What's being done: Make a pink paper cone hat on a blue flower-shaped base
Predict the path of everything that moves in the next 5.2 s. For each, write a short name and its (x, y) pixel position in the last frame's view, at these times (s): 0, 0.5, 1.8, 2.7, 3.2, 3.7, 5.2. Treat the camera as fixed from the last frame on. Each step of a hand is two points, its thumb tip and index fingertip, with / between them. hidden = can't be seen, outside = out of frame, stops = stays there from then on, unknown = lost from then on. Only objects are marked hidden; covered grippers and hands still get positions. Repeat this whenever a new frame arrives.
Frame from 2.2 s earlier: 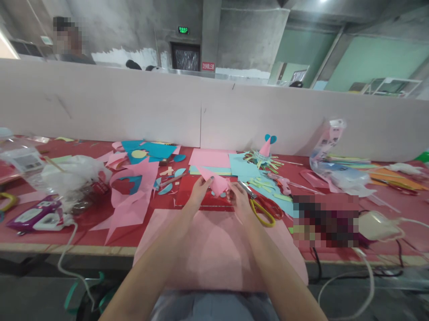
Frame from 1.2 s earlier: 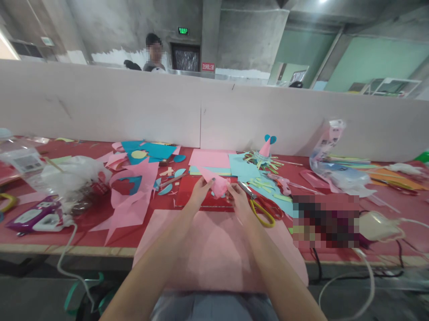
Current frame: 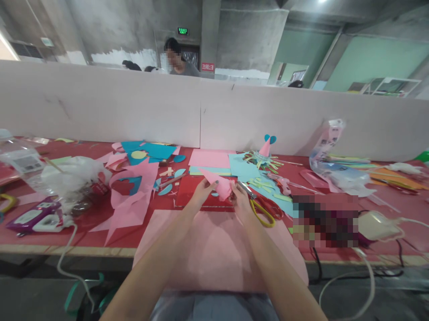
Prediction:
left hand: (219, 181)/(217, 179) (216, 179)/(215, 177) (217, 180)/(215, 178) (215, 180)/(214, 177) (214, 179)/(214, 177) (214, 179)/(213, 178) (210, 177)/(210, 176)
right hand: (231, 183)/(236, 192) (234, 181)/(229, 190) (227, 184)/(229, 193) stops

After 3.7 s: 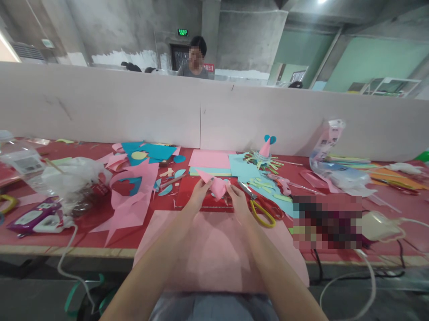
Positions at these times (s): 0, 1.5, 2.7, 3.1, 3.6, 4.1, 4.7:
left hand: (214, 179)/(213, 179) (210, 177)/(210, 177) (214, 179)/(213, 177) (215, 180)/(212, 175) (222, 191)/(220, 177) (217, 181)/(216, 184) (214, 180)/(212, 187)
right hand: (228, 184)/(226, 194) (226, 184)/(227, 195) (225, 185)/(225, 194) (222, 189)/(222, 191) (238, 181)/(235, 187) (232, 183)/(230, 189) (231, 183)/(230, 189)

